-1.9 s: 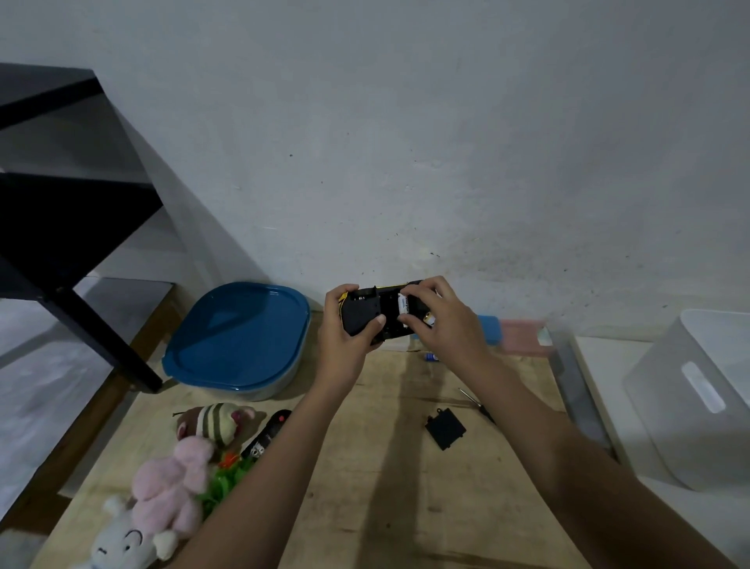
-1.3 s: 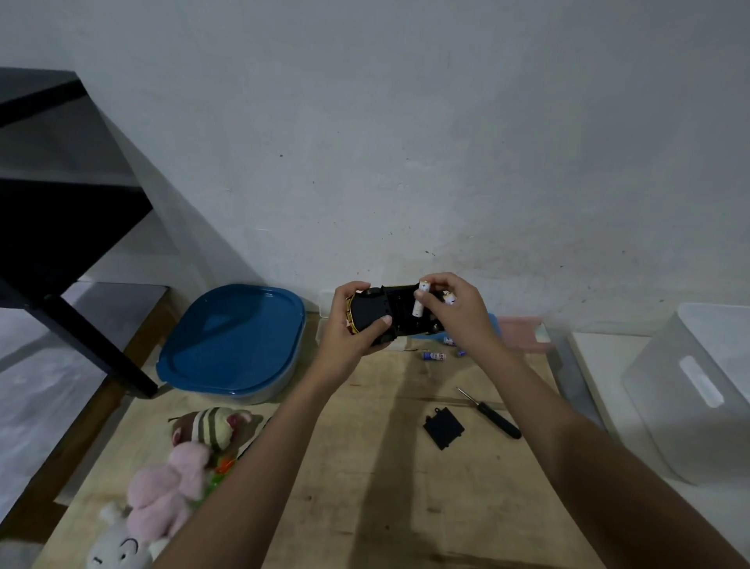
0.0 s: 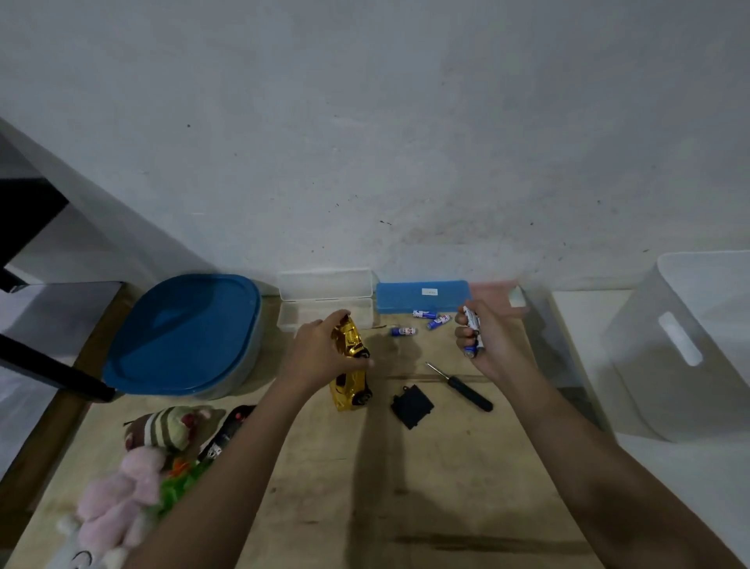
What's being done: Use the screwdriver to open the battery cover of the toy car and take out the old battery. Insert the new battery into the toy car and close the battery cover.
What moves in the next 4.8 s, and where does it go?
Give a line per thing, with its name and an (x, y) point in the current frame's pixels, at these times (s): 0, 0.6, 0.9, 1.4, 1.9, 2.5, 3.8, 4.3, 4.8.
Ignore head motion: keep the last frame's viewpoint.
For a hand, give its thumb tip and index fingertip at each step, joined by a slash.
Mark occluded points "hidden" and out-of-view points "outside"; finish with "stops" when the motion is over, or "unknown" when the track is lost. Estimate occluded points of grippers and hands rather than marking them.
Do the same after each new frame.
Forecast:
gold toy car: (349, 366) (369, 345) (363, 353) (353, 363) stops
bunch of blue and white batteries: (472, 331) (508, 327) (510, 336) (515, 342) (517, 328) (521, 319) (499, 314) (492, 300) (492, 300)
left hand: (377, 358)/(347, 306) (395, 333)/(355, 311) (391, 338)/(347, 319) (489, 307)/(484, 281) (488, 308)/(492, 280) (491, 302)/(495, 277) (489, 302)/(496, 291) (490, 316)/(504, 304) (452, 330)/(462, 308)
right hand: (463, 309)/(462, 314) (498, 318)/(496, 323) (495, 323)/(494, 329) (505, 308)/(505, 320) (500, 313)/(498, 314) (504, 300)/(502, 305) (522, 300)/(523, 293) (511, 306)/(505, 310) (503, 317)/(500, 304)

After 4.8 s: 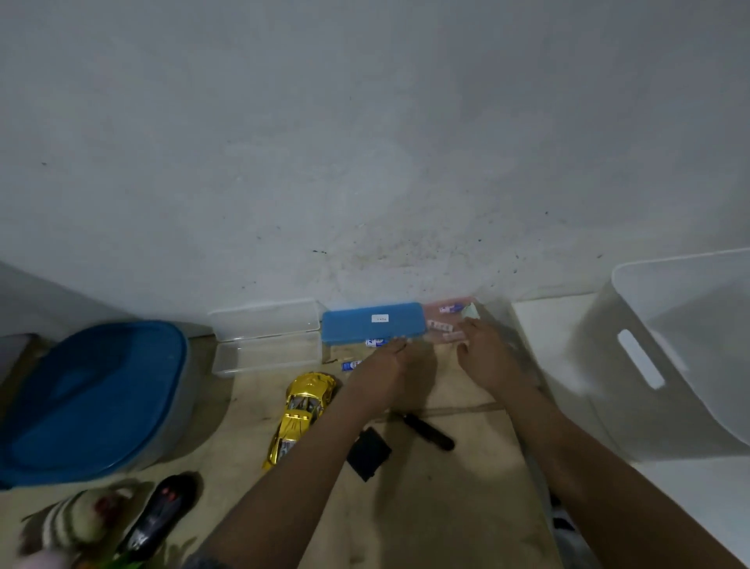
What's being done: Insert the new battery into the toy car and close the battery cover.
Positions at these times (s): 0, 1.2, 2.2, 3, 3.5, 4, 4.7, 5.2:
gold toy car: (300, 414) (305, 378) (319, 352) (302, 357) (311, 346) (307, 342) (298, 358) (305, 356)
blue and white AA battery: (352, 365) (344, 338) (319, 333) (299, 347) (307, 337) (309, 332) (300, 347) (305, 345)
blue and white AA battery: (391, 349) (391, 349) (391, 349) (391, 349) (382, 342) (324, 344) (305, 357) (313, 353)
left hand: (404, 364)/(415, 337) (289, 354)/(296, 335) (295, 324)/(277, 285) (280, 342)/(261, 312) (291, 332)/(271, 304) (295, 329)/(277, 294) (282, 347)/(260, 310) (289, 340)/(275, 303)
right hand: (460, 341)/(457, 325) (353, 340)/(345, 329) (336, 330)/(341, 312) (399, 330)/(391, 325) (383, 344)/(373, 333) (317, 351)/(313, 339) (290, 367)/(320, 343) (305, 356)/(321, 343)

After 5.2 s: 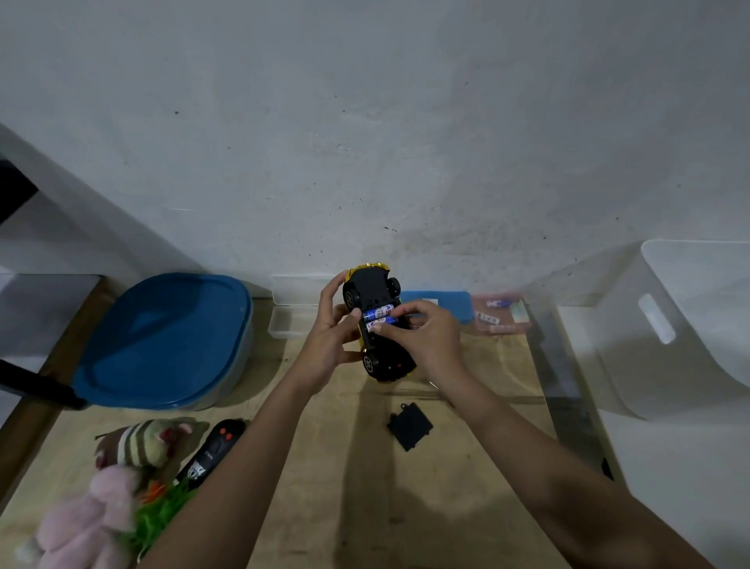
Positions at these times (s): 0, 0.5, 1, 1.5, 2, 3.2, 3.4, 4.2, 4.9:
gold toy car: (379, 321) (358, 323) (365, 319) (373, 299) (376, 283) (337, 342) (312, 364) (314, 366) (339, 345)
black battery cover: (409, 426) (409, 426) (409, 426) (409, 426) (409, 426) (409, 426) (407, 427) (397, 380) (349, 335)
blue and white AA battery: (377, 312) (356, 313) (363, 309) (371, 291) (375, 274) (334, 331) (308, 353) (312, 357) hidden
blue and white AA battery: (382, 321) (359, 322) (365, 318) (374, 300) (378, 283) (338, 342) (313, 363) (315, 368) hidden
blue and white AA battery: (423, 325) (423, 325) (415, 337) (393, 289) (382, 294) (344, 349) (319, 370) (324, 375) hidden
left hand: (363, 306)/(353, 270) (341, 307)/(329, 281) (350, 304)/(337, 276) (357, 283)/(342, 255) (358, 268)/(343, 239) (318, 327)/(300, 295) (292, 350)/(273, 320) (294, 356)/(275, 319) (321, 332)/(304, 294)
right hand: (374, 323)/(389, 314) (437, 337)/(427, 324) (430, 344)/(415, 324) (389, 286)/(400, 280) (395, 286)/(398, 280) (418, 381)/(412, 366) (407, 415)/(415, 396) (379, 386)/(406, 372) (324, 346)/(357, 322)

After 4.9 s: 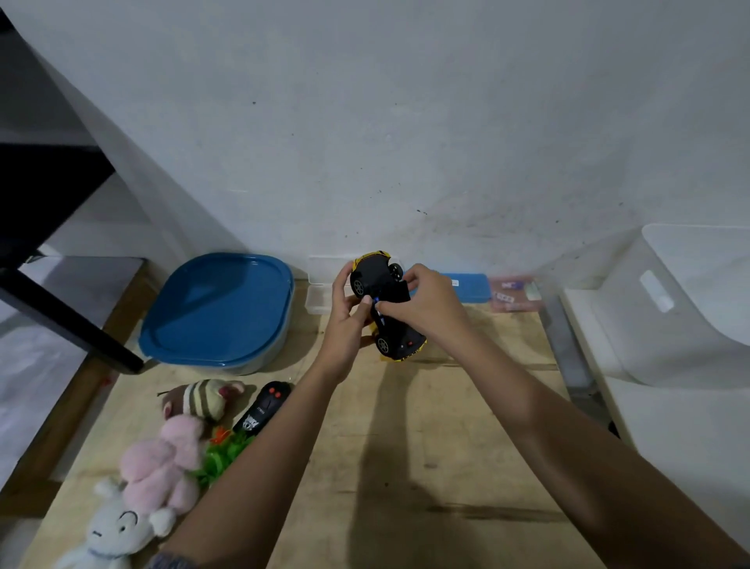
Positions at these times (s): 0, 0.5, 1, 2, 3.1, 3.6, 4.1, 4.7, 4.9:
gold toy car: (386, 305) (391, 300) (396, 297) (398, 294) (403, 289) (402, 289) (403, 291) stops
left hand: (371, 293)/(355, 261) (378, 288)/(361, 254) (380, 284)/(365, 250) (379, 270)/(372, 238) (385, 266)/(377, 232) (385, 265)/(377, 231) (384, 268)/(377, 235) (388, 267)/(384, 235) (387, 268)/(386, 236)
right hand: (375, 304)/(400, 286) (379, 298)/(406, 276) (390, 297)/(410, 274) (416, 272)/(417, 272) (426, 274)/(422, 274) (424, 270)/(420, 270) (421, 266)/(423, 271) stops

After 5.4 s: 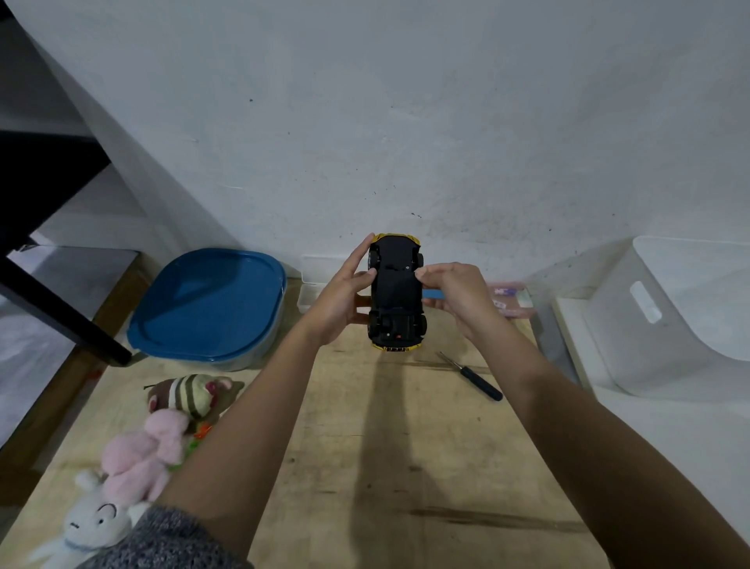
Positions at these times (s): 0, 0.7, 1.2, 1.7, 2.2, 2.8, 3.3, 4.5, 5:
gold toy car: (396, 292) (394, 293) (399, 290) (401, 300) (371, 336) (372, 276) (380, 264) (385, 268) (378, 266)
black battery cover: (397, 289) (396, 292) (399, 289) (401, 299) (372, 335) (373, 274) (382, 263) stops
black-handled screwdriver: (473, 378) (473, 378) (473, 378) (473, 378) (468, 376) (459, 263) (457, 253) (455, 259) (439, 251)
left hand: (378, 266)/(375, 234) (387, 276)/(372, 235) (392, 278)/(373, 232) (393, 305)/(375, 242) (366, 343)/(347, 286) (368, 285)/(335, 221) (377, 274)/(343, 207) (381, 278)/(350, 209) (375, 279)/(357, 204)
right hand: (417, 273)/(414, 272) (412, 273)/(413, 271) (407, 284)/(411, 278) (416, 303)/(416, 288) (469, 388)/(472, 379) (454, 265)/(455, 258) (446, 251)/(449, 246) (445, 256)/(445, 251) (428, 244)/(433, 239)

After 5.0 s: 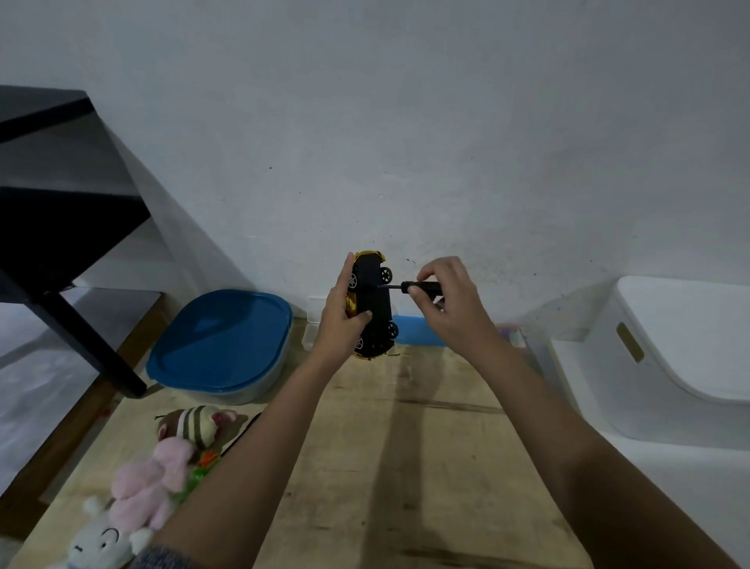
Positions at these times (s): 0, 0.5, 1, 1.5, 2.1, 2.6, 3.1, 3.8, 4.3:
black-handled screwdriver: (416, 287) (418, 285) (414, 278) (408, 277) (403, 274) (406, 266) (408, 268) (405, 275) (411, 274)
right hand: (415, 284)/(419, 280) (418, 270)/(430, 271) (416, 268)/(430, 269) (413, 267)/(421, 272) (407, 264)/(419, 268) (409, 261)/(422, 261) (409, 264)/(420, 265) (411, 281)/(412, 272) (411, 268)/(420, 266)

